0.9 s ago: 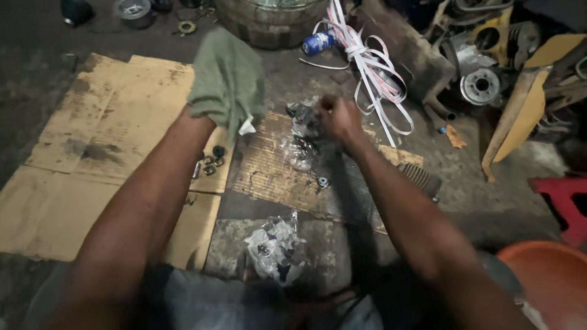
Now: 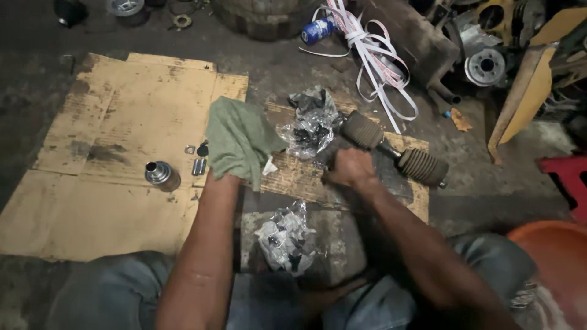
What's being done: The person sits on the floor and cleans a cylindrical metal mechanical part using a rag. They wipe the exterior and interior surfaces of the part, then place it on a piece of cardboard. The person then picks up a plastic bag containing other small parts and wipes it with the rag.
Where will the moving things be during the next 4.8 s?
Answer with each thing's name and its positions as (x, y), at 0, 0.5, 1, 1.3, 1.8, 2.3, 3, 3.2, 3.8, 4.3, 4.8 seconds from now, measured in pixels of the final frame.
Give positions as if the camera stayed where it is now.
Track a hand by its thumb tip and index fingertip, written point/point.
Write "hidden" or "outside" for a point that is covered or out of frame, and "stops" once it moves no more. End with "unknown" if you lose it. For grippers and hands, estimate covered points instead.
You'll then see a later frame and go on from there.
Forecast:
green rag: (240, 139) (254, 176) (261, 172) (264, 172) (272, 173) (288, 181) (292, 184) (295, 185) (296, 192) (299, 184) (307, 179)
small metal ring-shaped part: (326, 183) (326, 183) (326, 183) (331, 185) (334, 169) (299, 163) hidden hidden hidden hidden hidden
left hand: (253, 115)/(251, 117) (265, 144)/(267, 145) (265, 139)/(275, 141) (264, 140)/(274, 142) (269, 144)/(281, 145) (296, 153)/(309, 154) (291, 161)/(295, 166) (291, 163)/(298, 164) (296, 167)/(306, 171) (305, 170)/(310, 163) (303, 169)/(314, 163)
right hand: (326, 180)/(335, 170) (348, 162)/(360, 163) (342, 178)/(353, 173) (335, 183)/(350, 176) (340, 167)/(354, 163) (316, 179)/(323, 155) (318, 160)/(309, 172) (306, 175)/(304, 178) (303, 185)/(309, 163) (311, 177)/(303, 162) (320, 160)/(317, 153)

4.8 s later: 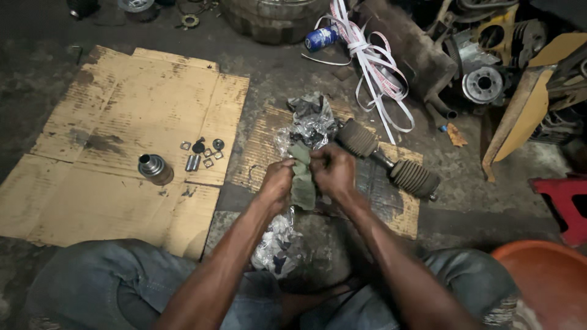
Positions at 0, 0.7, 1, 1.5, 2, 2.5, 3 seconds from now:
green rag: (302, 178) (297, 175) (295, 180) (300, 175) (300, 166) (293, 162) (297, 158)
left hand: (299, 168)/(309, 163) (289, 162)/(302, 157) (287, 174)/(296, 163) (295, 165)/(303, 158) (295, 160)/(295, 157) (286, 154)/(284, 153) (286, 158)/(297, 148)
right hand: (316, 160)/(313, 153) (318, 153)/(321, 144) (319, 151)/(323, 144) (313, 153)/(318, 145) (305, 161)/(307, 150) (301, 159)/(306, 150) (311, 162)/(310, 140)

